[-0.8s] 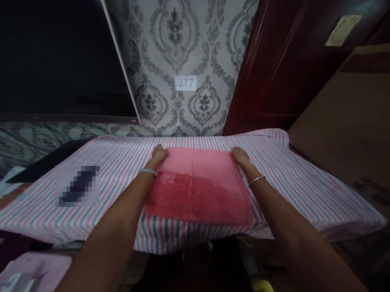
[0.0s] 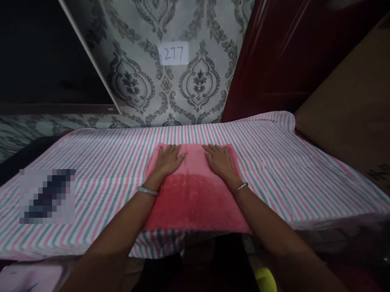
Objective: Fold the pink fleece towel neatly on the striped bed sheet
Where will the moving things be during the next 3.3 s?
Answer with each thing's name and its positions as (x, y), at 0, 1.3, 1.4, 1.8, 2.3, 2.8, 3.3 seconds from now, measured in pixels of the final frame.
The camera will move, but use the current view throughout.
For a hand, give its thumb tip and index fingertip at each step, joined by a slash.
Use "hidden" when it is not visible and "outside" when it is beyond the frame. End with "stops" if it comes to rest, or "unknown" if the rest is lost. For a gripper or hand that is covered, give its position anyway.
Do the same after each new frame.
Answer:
pink fleece towel: (194, 185) (192, 179) (192, 178) (195, 183) (188, 182) (192, 197) (194, 213)
left hand: (184, 154)/(180, 146) (154, 172)/(150, 171) (153, 173)/(149, 171) (153, 172)/(146, 159) (134, 180)/(123, 165) (153, 212)/(136, 191) (162, 238)/(137, 207)
right hand: (207, 152)/(203, 146) (234, 172)/(233, 166) unknown

